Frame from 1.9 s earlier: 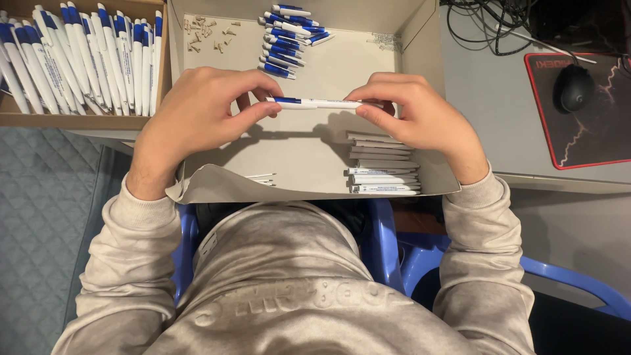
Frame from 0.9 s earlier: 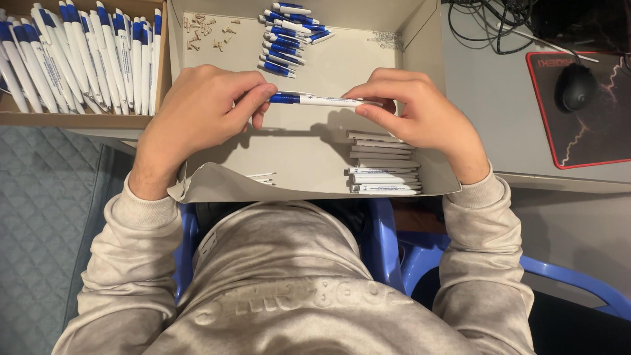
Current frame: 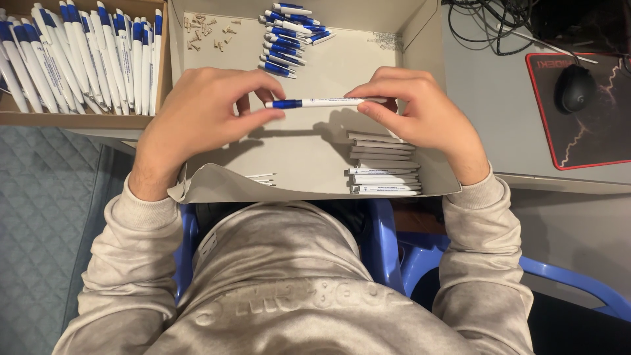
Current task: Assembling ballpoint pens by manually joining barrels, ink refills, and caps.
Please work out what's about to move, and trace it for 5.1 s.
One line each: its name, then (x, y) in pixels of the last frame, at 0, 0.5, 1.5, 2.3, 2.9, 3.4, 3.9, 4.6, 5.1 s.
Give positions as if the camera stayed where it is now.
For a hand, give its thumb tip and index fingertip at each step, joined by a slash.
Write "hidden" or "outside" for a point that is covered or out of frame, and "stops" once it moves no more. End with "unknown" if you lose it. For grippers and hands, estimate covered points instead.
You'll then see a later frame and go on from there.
white pen barrel: (335, 102) (336, 99) (359, 75) (360, 83) (361, 85) (360, 85) (359, 85) (362, 95) (362, 108)
blue pen cap with white clip: (285, 104) (287, 100) (265, 65) hidden hidden hidden hidden hidden hidden
left hand: (282, 115)/(277, 103) (272, 101)/(274, 101) (254, 70)/(250, 59) unknown
right hand: (360, 105)/(346, 100) (362, 102)/(348, 99) (382, 89)/(374, 83) (384, 94)/(375, 91) (386, 96)/(376, 93) (385, 96)/(375, 95) (384, 97)/(373, 95) (381, 99)/(368, 93) (373, 117)/(359, 116)

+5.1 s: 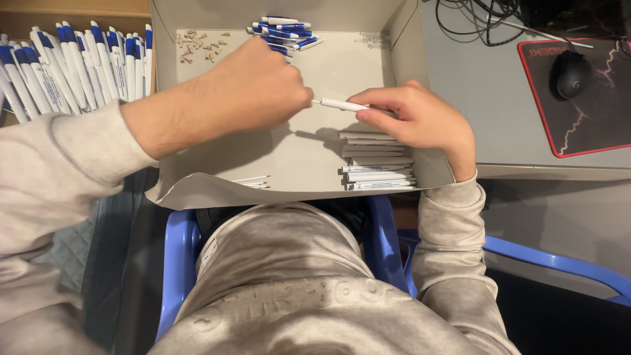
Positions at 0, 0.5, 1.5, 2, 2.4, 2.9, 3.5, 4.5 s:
white pen barrel: (349, 106) (350, 103) (371, 92) (376, 97) (374, 100) (357, 111) (359, 109) (354, 123)
thin white ink refill: (317, 101) (295, 105) (250, 160) (251, 176) stops
left hand: (288, 94)/(278, 106) (260, 111)/(234, 110) (216, 145)/(214, 137) (247, 159)/(246, 154) (248, 169)/(245, 171) (326, 127)/(340, 120) (315, 124)/(324, 121) (293, 75)/(287, 85)
right hand: (361, 114)/(347, 114) (362, 109)/(352, 114) (372, 100)/(359, 90) (372, 106)/(360, 104) (373, 108)/(359, 102) (359, 117)/(347, 111) (357, 114)/(351, 103) (357, 125)/(350, 121)

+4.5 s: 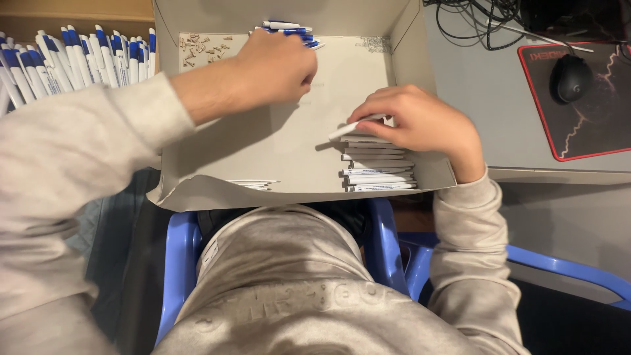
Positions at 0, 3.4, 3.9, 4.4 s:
right hand: (358, 128)/(352, 125) (306, 118)/(323, 113) (330, 104)/(342, 111) (369, 39)/(365, 44)

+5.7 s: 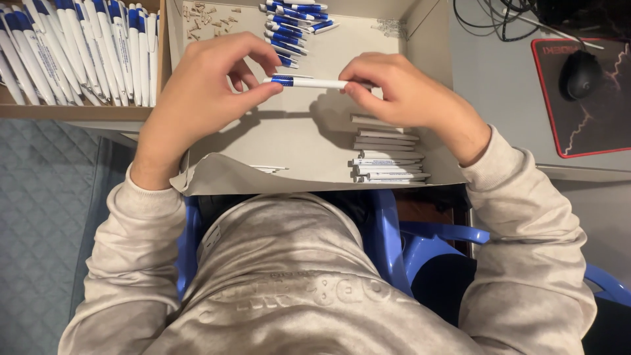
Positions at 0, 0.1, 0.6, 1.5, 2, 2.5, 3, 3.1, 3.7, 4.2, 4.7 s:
left hand: (278, 87)/(272, 73) (279, 90)/(275, 78) (285, 101)/(284, 84) (281, 92)/(279, 103) (277, 89)/(272, 110) (284, 96)/(291, 85) (286, 103)/(295, 99) (285, 101)/(294, 96) (281, 97)/(286, 85) (278, 94)/(286, 96) (277, 102)/(284, 85)
right hand: (348, 87)/(345, 92) (351, 83)/(345, 89) (343, 87)/(343, 98) (342, 95)/(362, 109) (342, 102)/(354, 108) (361, 89)/(369, 100) (375, 89)/(373, 99) (373, 89)/(372, 93) (379, 79)/(376, 96) (376, 83)/(370, 90) (381, 77)/(376, 97)

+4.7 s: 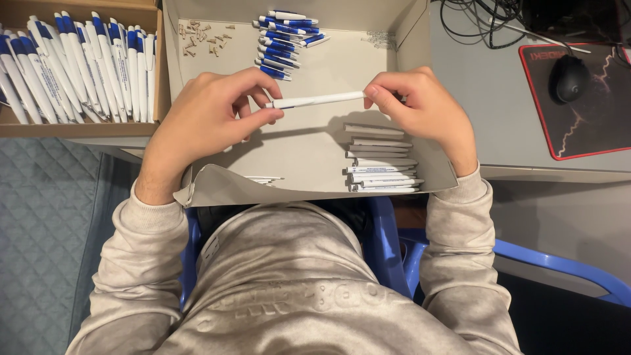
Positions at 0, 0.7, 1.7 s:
left hand: (271, 115)/(277, 99) (266, 101)/(275, 119) (277, 108)/(276, 114)

